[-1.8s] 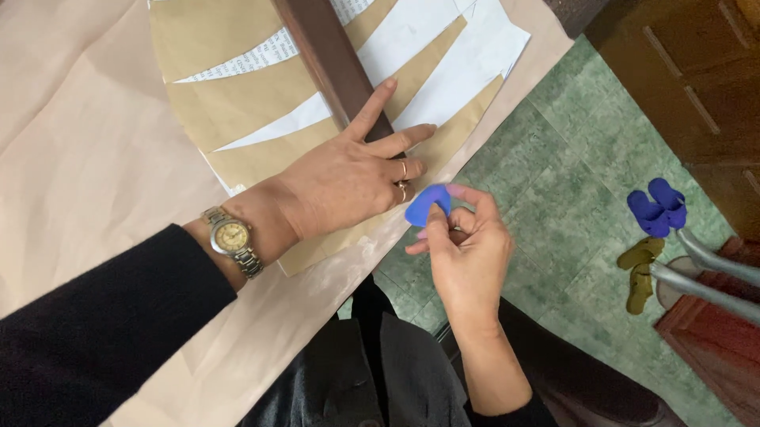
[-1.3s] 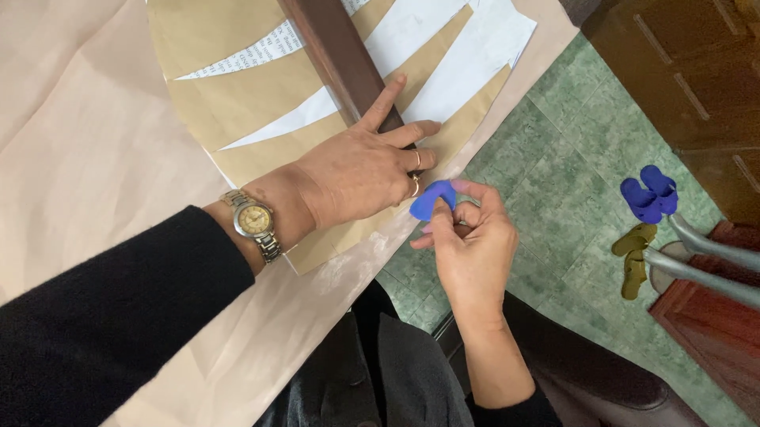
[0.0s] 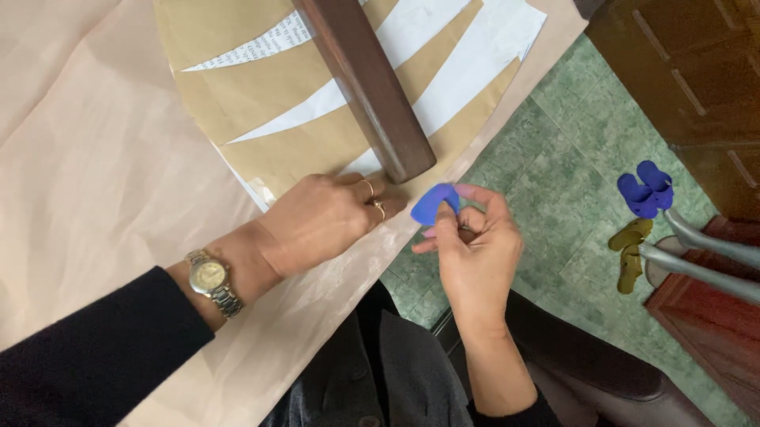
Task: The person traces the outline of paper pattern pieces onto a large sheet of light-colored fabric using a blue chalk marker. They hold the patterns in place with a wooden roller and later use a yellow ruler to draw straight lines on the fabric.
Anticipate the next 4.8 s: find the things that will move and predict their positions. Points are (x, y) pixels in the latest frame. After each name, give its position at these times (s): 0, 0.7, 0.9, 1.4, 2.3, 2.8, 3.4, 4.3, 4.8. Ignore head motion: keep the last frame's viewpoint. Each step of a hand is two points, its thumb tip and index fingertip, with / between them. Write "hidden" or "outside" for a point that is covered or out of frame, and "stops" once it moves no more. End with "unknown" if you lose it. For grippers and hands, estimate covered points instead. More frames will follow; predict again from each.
blue tailor's chalk: (436, 204) (430, 204) (424, 207) (419, 215) (391, 238) (406, 223) (393, 232) (388, 239) (368, 253)
left hand: (381, 214)/(369, 223) (390, 211)/(415, 197) (388, 211)/(417, 197) (386, 211)/(415, 198) (384, 212)/(414, 198) (381, 219)/(375, 214) (375, 224)/(378, 210) (353, 239)/(379, 210) (354, 241)/(376, 209)
right hand: (444, 210)/(455, 192) (440, 210)/(448, 191) (434, 212)/(442, 194) (427, 222)/(440, 199) (398, 243)/(408, 222) (414, 229)/(427, 209) (401, 237)/(413, 219) (396, 246)/(407, 225) (374, 258)/(384, 240)

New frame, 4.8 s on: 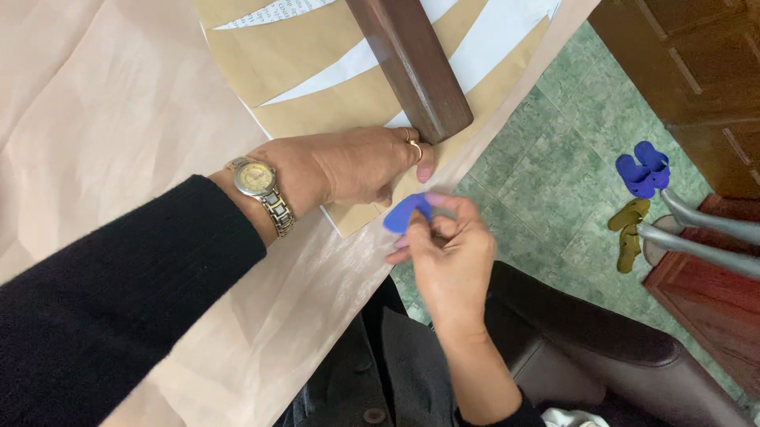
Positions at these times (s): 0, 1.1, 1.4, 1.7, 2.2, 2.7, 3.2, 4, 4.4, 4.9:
blue tailor's chalk: (408, 213) (416, 212) (414, 210) (412, 210) (398, 221) (404, 219) (397, 221) (377, 240) (388, 227) (385, 228)
left hand: (389, 206)/(411, 173) (378, 210)/(384, 186) (372, 213)/(388, 184) (368, 214)/(390, 184) (366, 213)/(395, 184) (363, 217)/(395, 184) (358, 223)/(390, 188) (353, 223)/(397, 185) (342, 234)/(387, 189) (341, 232)/(382, 194)
right hand: (416, 217)/(424, 200) (427, 217)/(438, 200) (423, 215)/(435, 197) (423, 215)/(432, 197) (405, 227)/(418, 208) (412, 225)/(426, 205) (406, 225)/(418, 206) (387, 247)/(398, 223) (393, 233)/(409, 209) (391, 231)/(404, 209)

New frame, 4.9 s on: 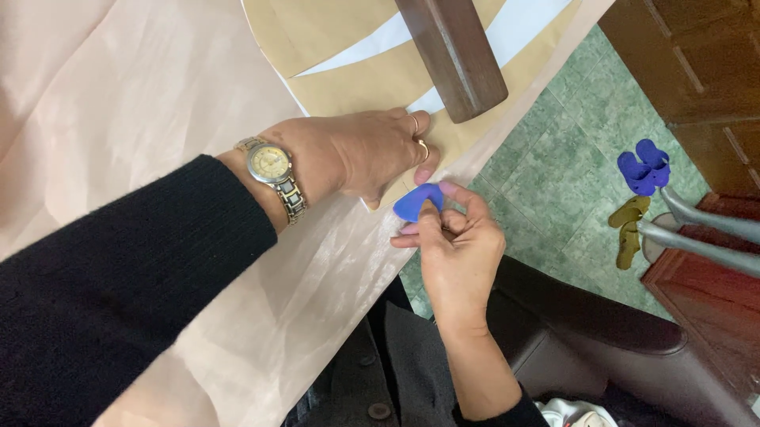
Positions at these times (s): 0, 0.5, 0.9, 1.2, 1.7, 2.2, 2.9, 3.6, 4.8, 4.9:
blue tailor's chalk: (419, 203) (401, 212) (398, 221) (402, 214) (395, 215) (370, 231) (579, 43) outside (361, 220) (361, 222)
left hand: (369, 211)/(410, 173) (368, 210)/(412, 174) (367, 212)/(414, 174) (364, 212)/(412, 176) (363, 212)/(410, 174) (360, 212)/(412, 176) (377, 215)/(418, 184) (428, 149)/(416, 133) (421, 131)/(380, 126) (423, 132)/(380, 126)
right hand: (426, 206)/(437, 185) (411, 218)/(420, 198) (408, 225)/(417, 203) (411, 220)/(421, 197) (404, 220)/(413, 199) (377, 237)/(385, 212) (596, 67)/(586, 62) outside (365, 216)/(357, 221) (365, 217)/(357, 221)

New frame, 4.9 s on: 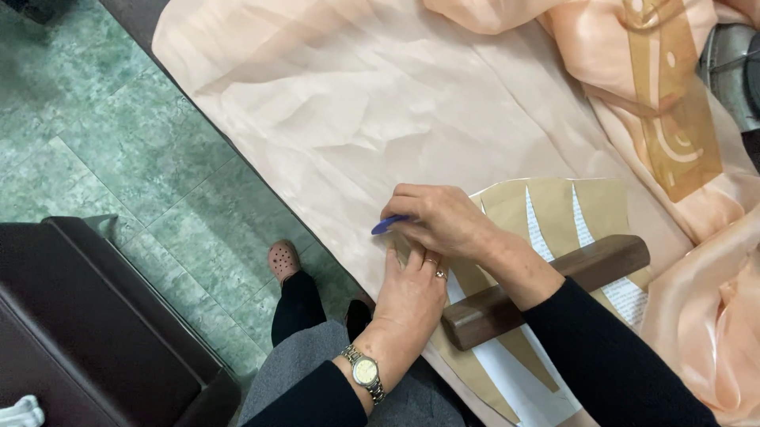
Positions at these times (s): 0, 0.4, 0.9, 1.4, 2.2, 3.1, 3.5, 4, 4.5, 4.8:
blue tailor's chalk: (389, 223) (388, 225) (392, 226) (429, 207) (419, 215) (446, 202) (442, 205) (477, 187) (450, 203) (444, 208)
left hand: (437, 283)/(443, 253) (435, 284)/(443, 256) (432, 281)/(440, 256) (431, 279)/(441, 250) (433, 279)/(441, 250) (441, 273)/(456, 242) (440, 274)/(455, 245) (437, 274)/(452, 239) (432, 279)/(438, 238) (433, 278)/(437, 236)
right hand: (392, 226)/(391, 220) (391, 229)/(387, 223) (398, 228)/(398, 225) (436, 210)/(437, 207) (427, 219)/(427, 214) (453, 203)/(452, 199) (450, 204)/(448, 202) (484, 194)/(484, 188) (453, 209)/(463, 213) (448, 213)/(463, 219)

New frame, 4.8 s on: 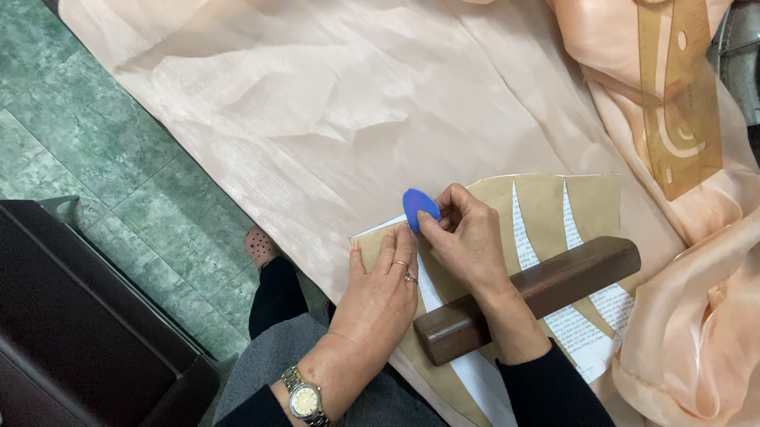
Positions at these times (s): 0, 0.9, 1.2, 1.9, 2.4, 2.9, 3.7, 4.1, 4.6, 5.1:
blue tailor's chalk: (419, 210) (454, 155) (506, 168) (479, 184) (469, 162) (440, 195) (445, 195) (490, 174) (472, 183) (480, 180)
left hand: (406, 285)/(412, 239) (403, 284)/(406, 250) (433, 277)/(439, 234) (462, 254)/(464, 222) (456, 254)/(459, 225) (463, 260)/(461, 243) (460, 260)/(459, 245) (458, 252)/(458, 227) (463, 256)/(470, 225) (460, 258)/(469, 226)
right hand: (424, 215)/(440, 223) (454, 159)/(469, 166) (504, 173)/(518, 177) (479, 189)/(495, 196) (476, 167)/(478, 156) (449, 195)/(453, 191) (456, 195)/(465, 194) (500, 178)/(503, 174) (479, 183)/(481, 180) (492, 178)/(498, 178)

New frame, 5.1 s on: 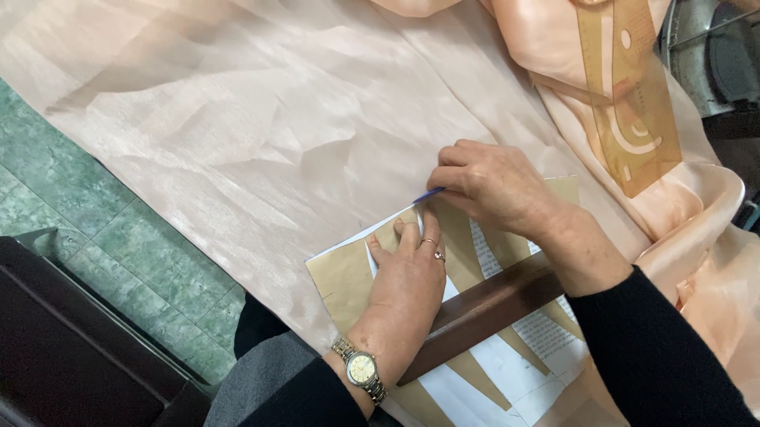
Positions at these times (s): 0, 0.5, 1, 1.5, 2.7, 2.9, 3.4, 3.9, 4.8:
blue tailor's chalk: (429, 195) (513, 168) (552, 214) (549, 210) (539, 209) stops
left hand: (420, 273)/(428, 239) (418, 267)/(431, 228) (416, 268)/(428, 225) (415, 261)/(428, 220) (414, 260)/(426, 220) (414, 260)/(426, 220) (413, 260)/(425, 222) (413, 260)/(426, 223) (444, 264)/(435, 223)
right hand: (440, 192)/(445, 192) (515, 172)/(524, 165) (557, 221)/(567, 216) (551, 216)/(561, 213) (547, 215)/(556, 214) stops

